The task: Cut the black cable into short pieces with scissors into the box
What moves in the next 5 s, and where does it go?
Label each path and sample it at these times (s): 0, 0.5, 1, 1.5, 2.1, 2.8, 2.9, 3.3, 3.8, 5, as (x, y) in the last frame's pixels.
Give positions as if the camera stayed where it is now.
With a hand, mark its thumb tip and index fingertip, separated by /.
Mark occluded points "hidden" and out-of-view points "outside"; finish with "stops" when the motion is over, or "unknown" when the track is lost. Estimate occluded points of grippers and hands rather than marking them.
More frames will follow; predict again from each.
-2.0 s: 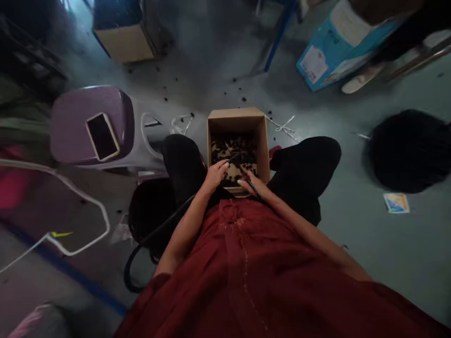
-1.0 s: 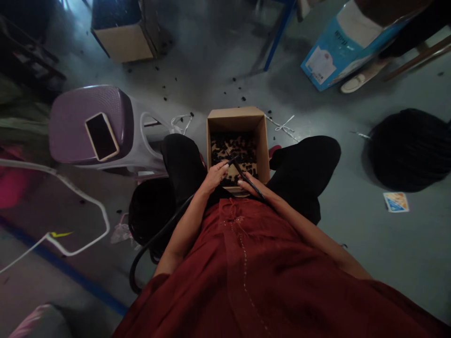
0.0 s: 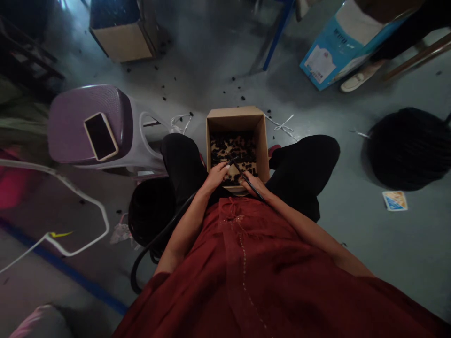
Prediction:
black-handled scissors: (243, 176) (243, 176) (242, 175) (243, 175) (242, 176) (248, 159) (248, 159) (250, 156) (251, 166) (242, 176)
long black cable: (229, 162) (229, 163) (229, 163) (229, 163) (228, 163) (235, 170) (235, 170) (235, 171) hidden (226, 163)
left hand: (229, 167)/(231, 163) (229, 168)/(232, 170) (227, 167)/(230, 166) (228, 168)/(229, 164) (228, 168)/(228, 164) (234, 176)/(239, 168) (234, 177)/(239, 168) (233, 175)/(235, 175) unknown
right hand: (242, 182)/(240, 178) (243, 182)/(240, 179) (241, 182)/(240, 177) (240, 182)/(240, 176) (240, 181)/(240, 178) (239, 168)/(242, 163) (239, 168)/(242, 162) (241, 166)/(244, 157) (244, 174)/(247, 167) (238, 184)/(237, 174)

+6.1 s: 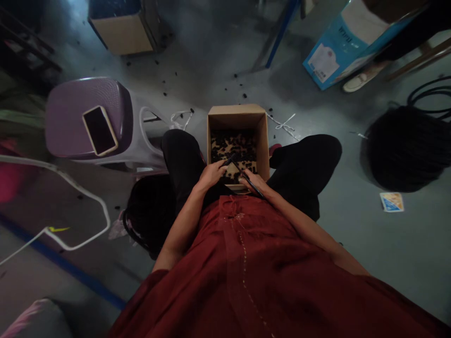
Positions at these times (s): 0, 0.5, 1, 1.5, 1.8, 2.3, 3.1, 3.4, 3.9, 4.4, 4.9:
left hand: (226, 166)/(229, 163) (228, 162)/(229, 169) (229, 163)/(231, 169) (229, 165)/(227, 173) (228, 167)/(224, 175) (228, 171)/(228, 172) (225, 160)/(233, 168) (227, 163)/(231, 169) (227, 167)/(228, 169) stops

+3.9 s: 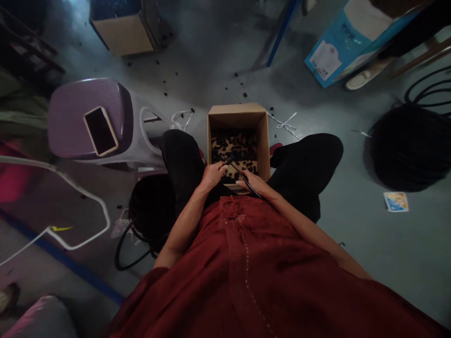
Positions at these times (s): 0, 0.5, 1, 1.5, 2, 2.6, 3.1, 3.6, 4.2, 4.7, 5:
black-handled scissors: (243, 175) (242, 176) (242, 174) (242, 175) (243, 175) (243, 174) (251, 163) (242, 158) (252, 146) (246, 147) (252, 141)
long black cable: (228, 163) (227, 164) (227, 164) (228, 164) (230, 166) (230, 166) (230, 167) (235, 172) (234, 166) (234, 160) (235, 161)
left hand: (227, 166)/(228, 169) (227, 167)/(227, 169) (228, 167)/(226, 168) (228, 168)/(226, 170) (230, 170)/(229, 171) (231, 170)/(230, 171) (236, 172)/(235, 171) (240, 181)/(240, 166) (231, 174)/(234, 164) (227, 168)/(229, 162) (237, 167)/(234, 162)
right hand: (238, 183)/(239, 175) (239, 181)/(240, 177) (240, 182)/(241, 178) (241, 182)/(241, 178) (241, 182)/(241, 178) (241, 179)/(243, 177) (244, 170)/(246, 168) (236, 169)/(237, 163) (241, 154)/(246, 147) (239, 152)/(243, 145) (240, 149)/(244, 144)

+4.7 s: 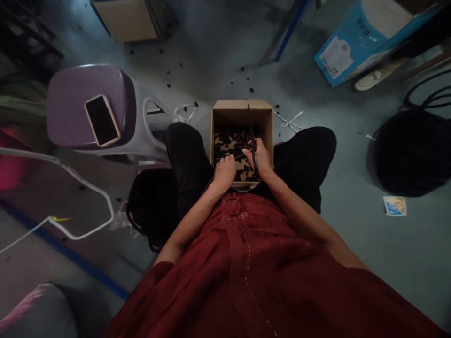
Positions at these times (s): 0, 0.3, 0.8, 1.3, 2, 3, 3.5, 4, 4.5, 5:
black-handled scissors: (253, 145) (259, 138) (253, 161) (253, 173) stops
long black cable: (239, 157) (241, 158) (227, 152) (235, 156) (236, 158) stops
left hand: (232, 165)/(233, 159) (242, 164)/(240, 159) (230, 157)/(229, 152) (234, 161)/(233, 153) (236, 164)/(235, 155) (238, 166)/(236, 159) (234, 160)/(235, 168) (235, 163)/(237, 163) (234, 164)/(232, 162) (234, 166)/(232, 162)
right hand: (245, 149)/(249, 142) (247, 146)/(251, 141) (246, 168)/(248, 162) (247, 181)/(248, 172) stops

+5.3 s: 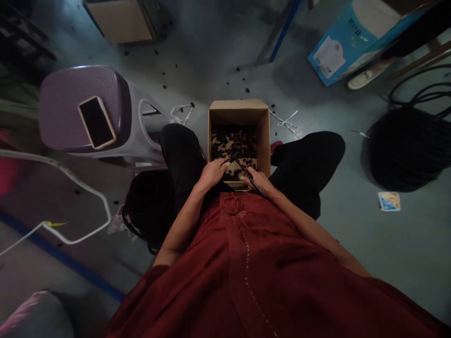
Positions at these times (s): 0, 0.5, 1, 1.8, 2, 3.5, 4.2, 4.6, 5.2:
black-handled scissors: (247, 174) (248, 174) (247, 174) (246, 173) (247, 174) hidden (290, 127) (274, 144) (284, 147)
long black cable: (231, 161) (231, 161) (230, 160) (230, 160) (230, 160) (240, 162) (248, 164) (243, 162) (250, 172)
left hand: (229, 163)/(230, 165) (231, 162)/(228, 171) (229, 164)/(229, 166) (229, 165)/(229, 162) (229, 165)/(228, 163) (243, 177)/(235, 150) (246, 179)/(248, 169) (236, 176)/(240, 168) (244, 185)/(249, 169)

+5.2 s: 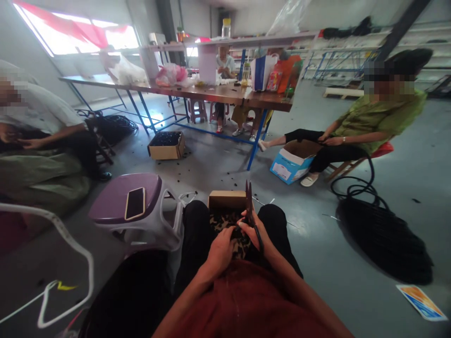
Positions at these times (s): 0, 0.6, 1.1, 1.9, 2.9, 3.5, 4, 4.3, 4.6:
black-handled scissors: (250, 212) (254, 213) (248, 234) (248, 241) stops
long black cable: (237, 228) (236, 232) (226, 222) (228, 224) (228, 228) stops
left hand: (235, 239)/(237, 228) (238, 237)/(239, 231) (227, 227)/(228, 220) (228, 230)/(229, 222) (226, 230)/(228, 237) (228, 232)/(228, 226) (228, 234)/(228, 229) (229, 234)/(229, 229) (227, 231)/(230, 236)
right hand: (240, 222)/(243, 216) (243, 222)/(246, 215) (246, 248)/(245, 238) (243, 248)/(242, 240) (245, 249)/(242, 241) (245, 248)/(242, 239) (245, 250)/(244, 247) stops

